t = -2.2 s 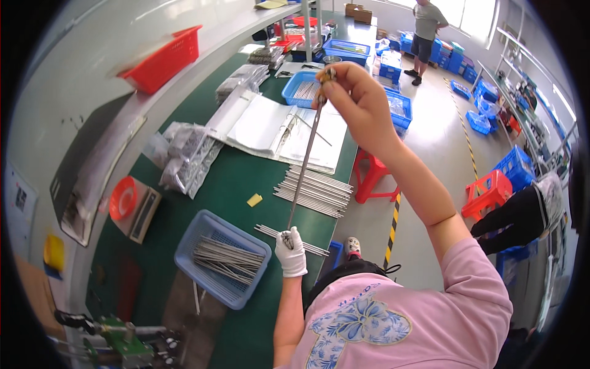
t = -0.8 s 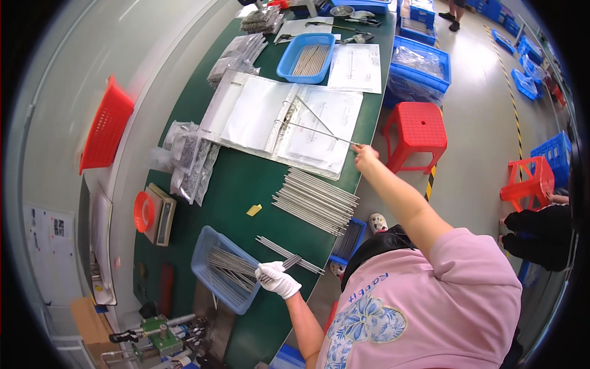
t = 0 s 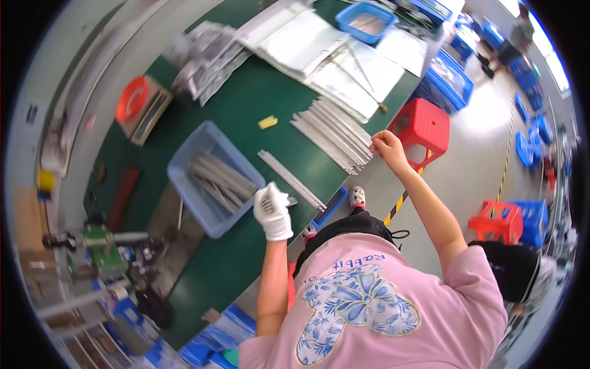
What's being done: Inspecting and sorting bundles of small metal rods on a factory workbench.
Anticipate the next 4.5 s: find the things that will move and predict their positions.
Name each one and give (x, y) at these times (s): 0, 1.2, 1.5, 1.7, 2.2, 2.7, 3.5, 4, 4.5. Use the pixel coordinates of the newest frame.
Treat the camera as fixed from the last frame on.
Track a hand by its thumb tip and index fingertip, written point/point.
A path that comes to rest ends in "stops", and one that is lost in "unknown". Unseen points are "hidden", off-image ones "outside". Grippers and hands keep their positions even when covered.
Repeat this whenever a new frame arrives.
bundle of short metal rods: (274, 202) (298, 202) (300, 199) (302, 199) (303, 199) (303, 199) (303, 200) (302, 199) (283, 209)
left hand: (274, 186)/(277, 191) (308, 192)/(302, 193) (309, 190)/(303, 192) (310, 191)/(303, 191) (312, 192)/(305, 192) (312, 192)/(305, 192) (312, 192)/(305, 193) (309, 190)/(304, 190) (294, 192)/(293, 202)
right hand: (373, 141)/(370, 141) (288, 205)/(285, 204) (297, 200)/(292, 199) (296, 200)/(293, 199) (291, 202)/(292, 201) (295, 204)/(291, 201) (296, 206)/(290, 203) (289, 205)/(288, 202) (356, 149)/(354, 149)

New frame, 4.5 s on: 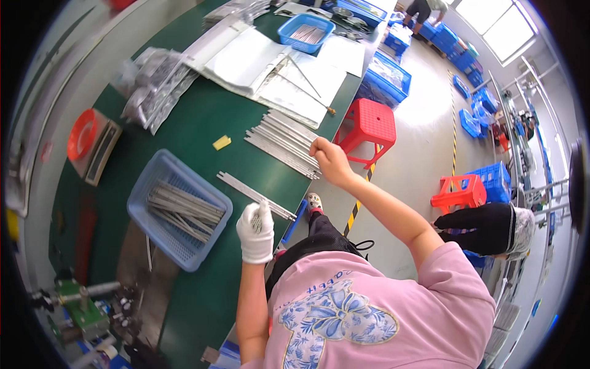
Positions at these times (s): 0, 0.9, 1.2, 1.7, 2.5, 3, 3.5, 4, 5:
bundle of short metal rods: (256, 223) (255, 225) (254, 225) (295, 138) (324, 104) (296, 94) (265, 105) (241, 220) (262, 204)
long thin metal rod: (302, 90) (294, 93) (293, 91) (308, 103) (318, 93) (290, 92) (298, 86) stops
small brass-handled gauge: (331, 112) hidden hidden hidden hidden (403, 165) (377, 146) (275, 191) (231, 213)
left hand: (265, 203)/(265, 215) (232, 217)/(245, 227) (229, 217)/(243, 227) (304, 130)/(298, 126) (339, 108)/(322, 111) (309, 96)/(300, 100) (263, 77)/(267, 100) (238, 198)/(245, 211) (265, 192)/(259, 194)
right hand: (317, 151)/(314, 152) (319, 115)/(322, 118) (318, 111)/(317, 115) (333, 125)/(328, 133) (380, 143)/(376, 151) (396, 175)/(393, 176) (367, 159)/(364, 158) (280, 197)/(268, 188) (244, 210)/(237, 203)

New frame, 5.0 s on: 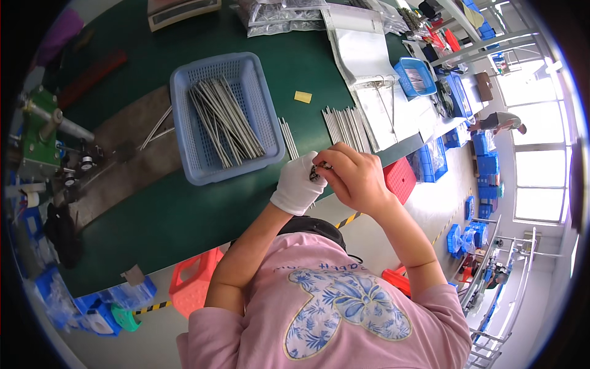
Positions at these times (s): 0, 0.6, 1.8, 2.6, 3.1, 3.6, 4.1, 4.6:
bundle of short metal rods: (314, 174) (320, 181) (283, 190) (309, 197) (311, 194) (315, 193) stops
small brass-handled gauge: (323, 165) (330, 177) (381, 125) stops
tiny steel gauge pin: hidden hidden hidden (342, 190) (328, 192) (331, 193) stops
left hand: (326, 167)/(319, 165) (333, 176)/(325, 173) (284, 168)/(283, 188) (328, 189)/(313, 196) (329, 190)/(318, 191) stops
right hand: (320, 170)/(320, 160) (329, 179)/(327, 172) (384, 133)/(379, 140) (353, 198)/(349, 193) (336, 193)/(333, 187) (335, 196)/(337, 192) (344, 195)/(347, 193) (340, 199)/(342, 196)

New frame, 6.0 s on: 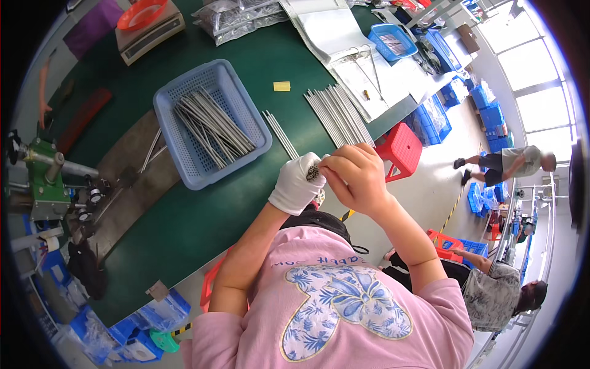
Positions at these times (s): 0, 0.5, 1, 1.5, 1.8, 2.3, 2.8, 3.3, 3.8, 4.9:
bundle of short metal rods: (313, 173) (313, 173) (313, 173) (314, 173) (313, 173) (315, 173) (316, 173) (315, 174) (314, 176) (299, 169)
left hand: (329, 168)/(317, 169) (328, 168)/(317, 167) (328, 170)/(317, 168) (330, 170)/(318, 170) (329, 170)/(319, 171) (332, 169)/(318, 173) (333, 170)/(318, 174) (333, 169)/(320, 175) (330, 173)/(319, 174) (287, 145)/(286, 161)
right hand: (325, 170)/(327, 167) (324, 166)/(325, 162) (324, 169)/(326, 166) (325, 172)/(327, 168) (325, 176)/(326, 172) (332, 180)/(328, 175) (330, 181)/(329, 176) (327, 183)/(326, 179) (323, 181)/(324, 177) (319, 190)/(318, 184)

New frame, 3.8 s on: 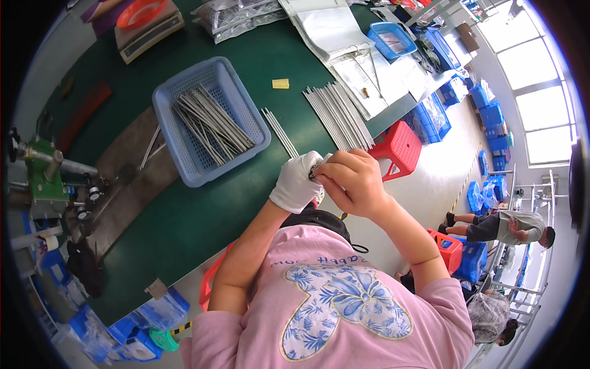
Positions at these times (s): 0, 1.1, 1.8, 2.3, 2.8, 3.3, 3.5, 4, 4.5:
bundle of short metal rods: (314, 173) (299, 165) (270, 187) (277, 180) (290, 157) (296, 159) (296, 160) (302, 163) (303, 164)
left hand: (330, 170)/(319, 171) (287, 142)/(286, 157) (249, 158)/(248, 164) (282, 166)/(287, 163) (307, 145)/(298, 160) (311, 152)/(306, 156) (312, 154)/(305, 156) (316, 157)/(309, 160) (318, 157)/(311, 158)
right hand: (324, 178)/(324, 173) (319, 186)/(318, 180) (281, 186)/(292, 183) (274, 180)/(281, 170) (332, 149)/(328, 144) (320, 149)/(318, 143) (319, 154)/(316, 149) (320, 155)/(318, 152) (319, 157)/(313, 153)

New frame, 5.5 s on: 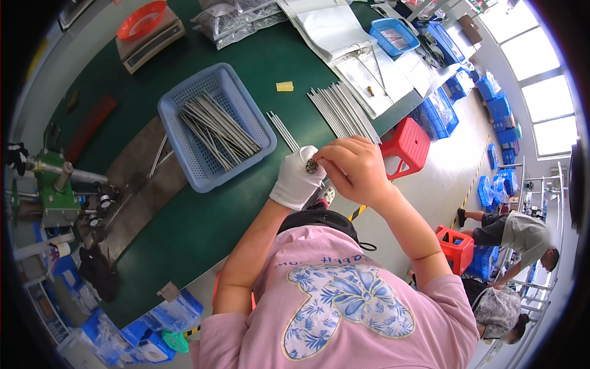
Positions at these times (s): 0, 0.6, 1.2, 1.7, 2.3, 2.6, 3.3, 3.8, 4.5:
tiny steel gauge pin: (315, 161) hidden hidden (317, 162) (318, 164) hidden hidden hidden (354, 161)
left hand: (323, 162)/(318, 160) (325, 161)/(321, 160) (327, 162)/(321, 160) (327, 162)/(320, 161) (327, 163)/(318, 163) (331, 161)/(317, 164) (330, 162)/(318, 165) (328, 166)/(321, 163) (331, 152)/(321, 168)
right hand: (324, 161)/(322, 158) (321, 163)/(318, 157) (323, 164)/(319, 160) (328, 163)/(327, 160) (329, 166)/(327, 162) (331, 170)/(327, 166) (327, 173)/(324, 168) (327, 167)/(322, 165) (367, 166)/(365, 162)

